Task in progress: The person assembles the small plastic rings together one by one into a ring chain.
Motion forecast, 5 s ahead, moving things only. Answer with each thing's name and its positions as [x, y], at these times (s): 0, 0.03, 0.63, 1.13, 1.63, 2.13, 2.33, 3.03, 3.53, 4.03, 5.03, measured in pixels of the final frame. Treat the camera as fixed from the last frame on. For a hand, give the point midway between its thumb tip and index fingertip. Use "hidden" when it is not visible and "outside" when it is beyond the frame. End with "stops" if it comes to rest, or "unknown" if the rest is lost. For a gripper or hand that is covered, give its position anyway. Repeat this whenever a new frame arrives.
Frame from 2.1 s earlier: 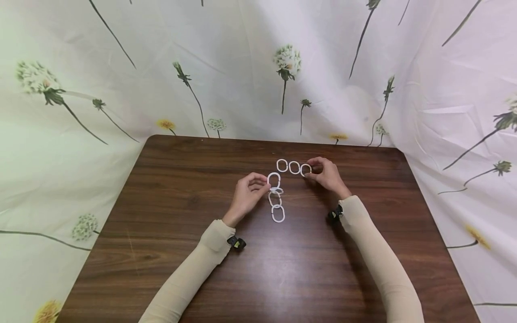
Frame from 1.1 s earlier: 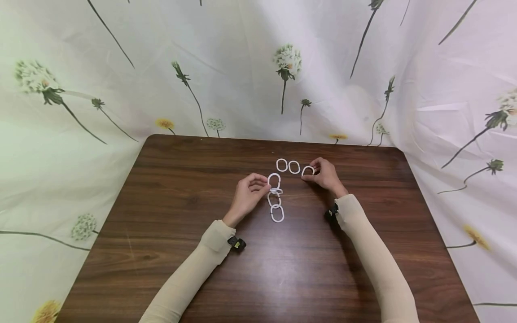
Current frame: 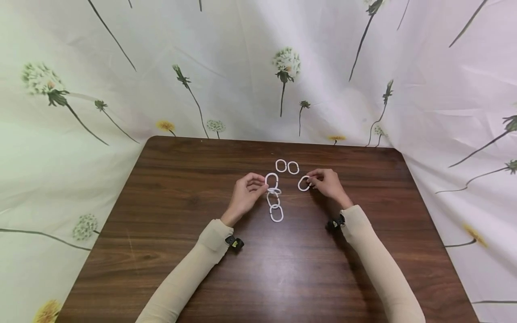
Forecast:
white plastic ring: [305, 183] [304, 183] [294, 180] [284, 180] [280, 181] [278, 181] [278, 181] [279, 174] [275, 176] [274, 179] [270, 179]
right hand: [298, 177] [297, 177] [289, 176] [278, 176] [274, 177] [273, 177] [272, 176] [275, 171] [271, 173] [268, 175] [274, 167]

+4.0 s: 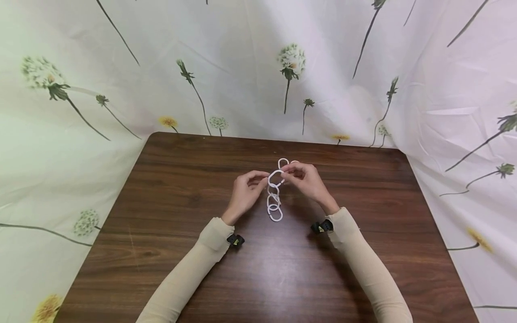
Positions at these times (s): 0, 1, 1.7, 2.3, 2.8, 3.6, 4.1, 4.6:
white plastic ring: hidden hidden [295, 167] [296, 167] [297, 168] [297, 173] [293, 178] [293, 174]
right hand: [270, 174] [276, 166] [287, 169] [285, 165] [284, 166] [284, 169] stops

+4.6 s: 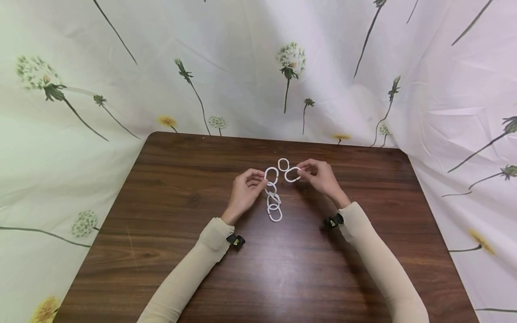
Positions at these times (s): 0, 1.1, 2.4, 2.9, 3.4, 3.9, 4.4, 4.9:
white plastic ring: [293, 174] [284, 175] [280, 175] [281, 172] [281, 170] [279, 170] stops
left hand: [255, 178] [260, 179] [262, 181] [262, 181] [260, 180] [258, 175] [262, 167] [259, 170]
right hand: [287, 170] [279, 171] [273, 172] [276, 168] [276, 165] [274, 165] [269, 165] [270, 159]

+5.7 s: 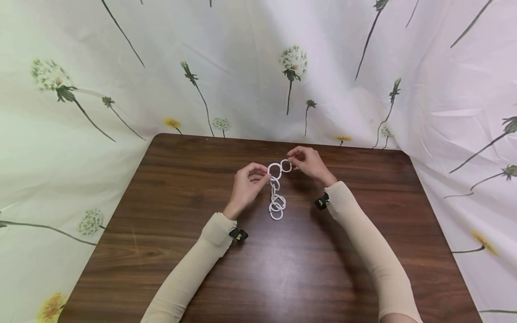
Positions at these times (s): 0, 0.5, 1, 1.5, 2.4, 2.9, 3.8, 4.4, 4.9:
white plastic ring: [286, 166] [286, 165] [286, 166] [286, 166] [287, 171] [286, 176] [289, 180] [281, 174] [280, 171]
right hand: [278, 158] [278, 163] [275, 164] [274, 165] [277, 167] [280, 170] [281, 174] [276, 169] [275, 167]

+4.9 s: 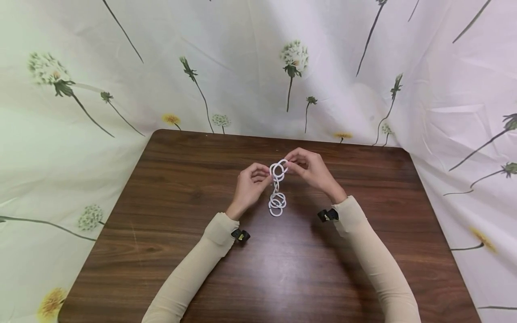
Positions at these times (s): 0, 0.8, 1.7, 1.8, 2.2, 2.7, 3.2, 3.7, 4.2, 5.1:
white plastic ring chain: [277, 198] [277, 198] [278, 199] [277, 198] [277, 199] [277, 199] [277, 199] [278, 199] [277, 198] [272, 188]
white plastic ring: [276, 185] [276, 185] [279, 187] [278, 187] [275, 187] [275, 185] [277, 184] [278, 183] [275, 182] [270, 170]
white plastic ring: [276, 171] [277, 172] [279, 175] [280, 175] [278, 176] [276, 176] [278, 175] [278, 176] [276, 170] [270, 160]
white plastic ring: [280, 168] [281, 168] [276, 171] [277, 170] [280, 163] [279, 164] [280, 162] [278, 165] [276, 157] [267, 147]
left hand: [261, 175] [262, 175] [265, 176] [264, 176] [263, 175] [262, 174] [260, 158] [265, 157] [262, 153] [251, 144]
right hand: [275, 164] [276, 165] [272, 166] [273, 165] [275, 159] [274, 158] [273, 156] [270, 156] [275, 163] [262, 191]

